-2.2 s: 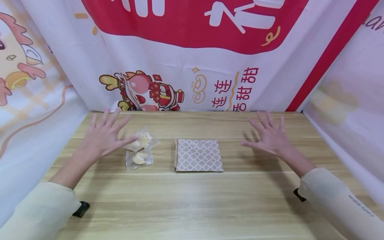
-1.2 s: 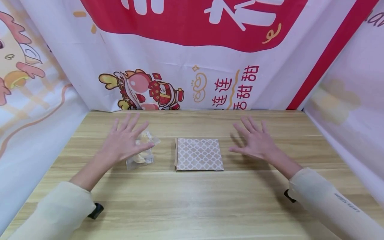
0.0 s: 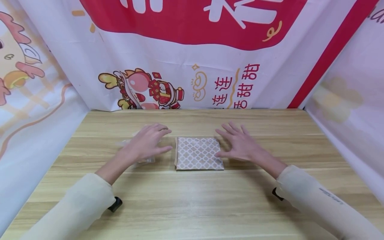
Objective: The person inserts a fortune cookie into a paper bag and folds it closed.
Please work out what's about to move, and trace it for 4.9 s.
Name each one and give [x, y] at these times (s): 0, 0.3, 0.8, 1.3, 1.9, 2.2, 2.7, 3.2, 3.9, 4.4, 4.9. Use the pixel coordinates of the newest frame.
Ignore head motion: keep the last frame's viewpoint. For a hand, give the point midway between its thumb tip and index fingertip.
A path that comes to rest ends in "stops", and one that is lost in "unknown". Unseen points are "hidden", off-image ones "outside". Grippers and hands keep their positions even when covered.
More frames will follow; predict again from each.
left hand: [169, 139] [174, 144] [177, 149] [173, 153] [173, 155] [174, 155] [175, 149] [175, 149] [177, 145] [178, 149] [178, 142]
right hand: [212, 141] [209, 143] [201, 147] [197, 150] stops

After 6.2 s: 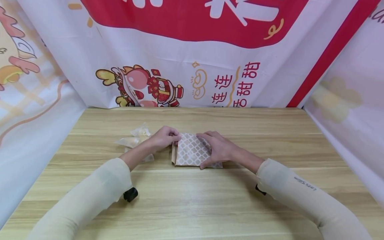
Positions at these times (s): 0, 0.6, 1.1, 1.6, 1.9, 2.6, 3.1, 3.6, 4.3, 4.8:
left hand: [178, 139] [178, 137] [176, 141] [175, 147] [174, 147] [179, 146] [179, 147] [178, 146] [177, 148] [176, 151]

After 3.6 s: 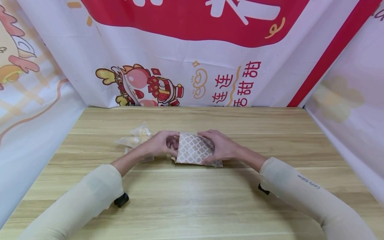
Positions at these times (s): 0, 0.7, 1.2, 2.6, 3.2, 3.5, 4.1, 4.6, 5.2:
wrapped fortune cookie: [143, 134] [143, 134] [143, 134] [143, 134] [143, 134] [145, 135] [147, 135] [148, 133] [152, 132]
left hand: [178, 146] [178, 148] [176, 151] [150, 136] [143, 132] [144, 132] [147, 133] [148, 131] [152, 131]

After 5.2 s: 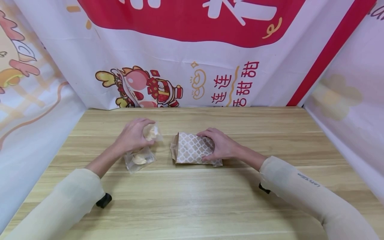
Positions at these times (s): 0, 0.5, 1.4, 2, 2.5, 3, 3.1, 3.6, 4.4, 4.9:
wrapped fortune cookie: [152, 133] [158, 139] [168, 144] [171, 149] [172, 151] [172, 151] [172, 151] [174, 150] [174, 148] hidden
left hand: [152, 132] [157, 139] [166, 144] [171, 149] [174, 150] [170, 149] [170, 149] [174, 149] stops

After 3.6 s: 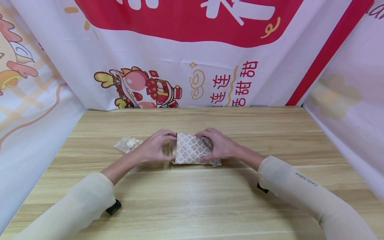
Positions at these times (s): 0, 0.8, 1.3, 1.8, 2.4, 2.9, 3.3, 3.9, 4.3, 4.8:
left hand: [174, 149] [171, 148] [173, 148] [174, 147] [164, 143] [153, 144] [145, 138] [136, 137] [135, 139] [133, 139]

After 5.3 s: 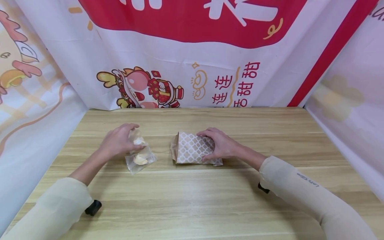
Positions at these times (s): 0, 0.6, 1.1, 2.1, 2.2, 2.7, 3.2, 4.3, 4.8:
wrapped fortune cookie: [137, 140] [149, 139] [155, 138] [167, 144] [168, 144] [169, 148] [171, 151] [174, 152] [174, 151]
left hand: [139, 136] [150, 136] [157, 136] [165, 142] [165, 142] [167, 147] [170, 150] [174, 151] [166, 149]

